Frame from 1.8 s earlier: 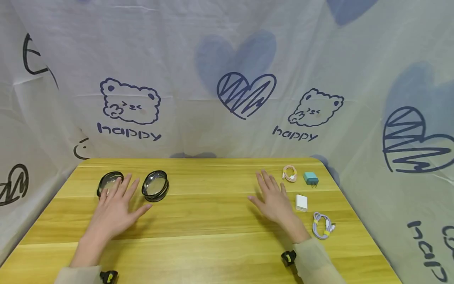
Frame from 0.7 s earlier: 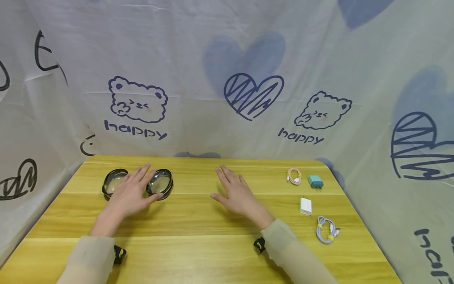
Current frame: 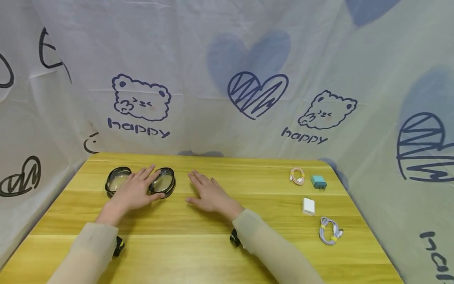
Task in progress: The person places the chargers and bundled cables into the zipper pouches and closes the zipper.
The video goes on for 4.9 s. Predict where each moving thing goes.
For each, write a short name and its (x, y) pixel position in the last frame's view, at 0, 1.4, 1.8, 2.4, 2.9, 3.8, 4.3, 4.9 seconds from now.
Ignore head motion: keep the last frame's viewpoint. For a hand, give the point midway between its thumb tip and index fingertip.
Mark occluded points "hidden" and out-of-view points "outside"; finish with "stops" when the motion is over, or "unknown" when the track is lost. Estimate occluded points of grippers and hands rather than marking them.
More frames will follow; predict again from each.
black zipper pouch with clear lid: (163, 182) (166, 183) (174, 185) (190, 188) (204, 195) (213, 211) stops
left hand: (165, 179) (168, 182) (175, 183) (190, 186) (202, 192) (210, 208) (212, 208) (217, 206)
right hand: (188, 183) (173, 181) (181, 183) (196, 185) (209, 191) (218, 206) (228, 201) (267, 195)

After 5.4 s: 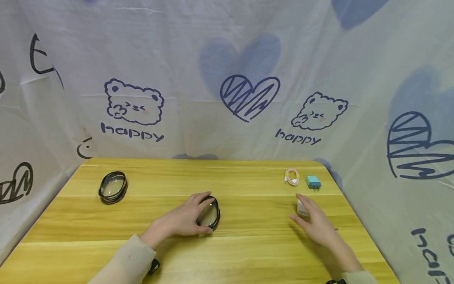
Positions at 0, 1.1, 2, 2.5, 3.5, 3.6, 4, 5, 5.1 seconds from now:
coiled lavender cable with yellow ties: hidden (322, 228) (323, 231) (316, 226) (269, 211) (266, 210) (253, 210) (230, 213) (228, 213)
right hand: (288, 201) (306, 221) (309, 228) (304, 220) (261, 205) (257, 205) (244, 205) (223, 208) (221, 208)

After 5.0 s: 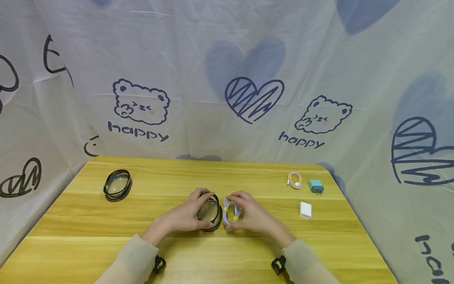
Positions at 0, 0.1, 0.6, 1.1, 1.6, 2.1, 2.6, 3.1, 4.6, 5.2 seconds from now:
coiled lavender cable with yellow ties: (232, 213) (230, 213) (228, 214) (227, 215) (226, 215) (221, 215) (217, 215) stops
right hand: (225, 208) (224, 209) (221, 210) (220, 211) (220, 211) (216, 211) (212, 211) (211, 211) (216, 211) (230, 202)

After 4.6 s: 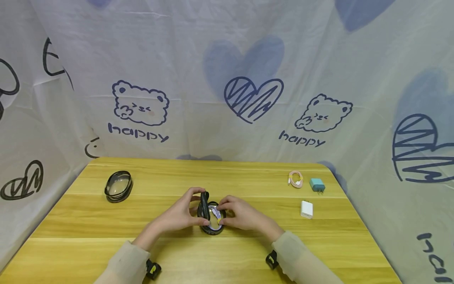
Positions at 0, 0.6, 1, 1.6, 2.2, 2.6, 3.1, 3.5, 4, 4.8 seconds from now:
white charger: (306, 209) (306, 209) (306, 209) (306, 209) (307, 210) (306, 210) (304, 209) (295, 204) (280, 202) (251, 205)
right hand: (217, 211) (231, 202) (251, 198) (288, 196) (300, 204) (299, 207) (297, 206) (290, 201) (276, 199) (249, 203)

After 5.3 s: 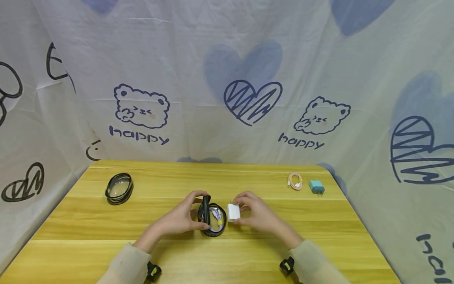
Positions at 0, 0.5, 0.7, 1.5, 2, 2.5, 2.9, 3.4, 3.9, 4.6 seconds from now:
white charger: (233, 212) (220, 217) (216, 217) (215, 217) (214, 215) (214, 215) (214, 215) (214, 216) (220, 216) (218, 219)
left hand: (208, 206) (207, 207) (206, 207) (209, 206) (218, 206) (219, 208) (209, 206) (209, 209) (215, 204) (212, 207)
right hand: (231, 209) (218, 214) (215, 213) (217, 205) (220, 198) (219, 202) (218, 203) (219, 206) (225, 198) (227, 201)

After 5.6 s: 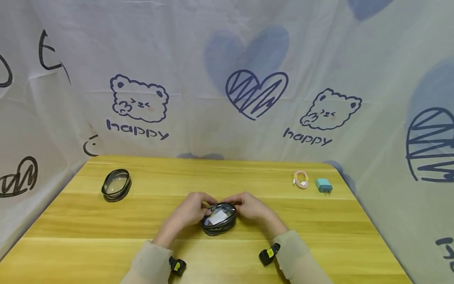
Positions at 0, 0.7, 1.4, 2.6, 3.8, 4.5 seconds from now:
left hand: (213, 206) (219, 205) (224, 210) stops

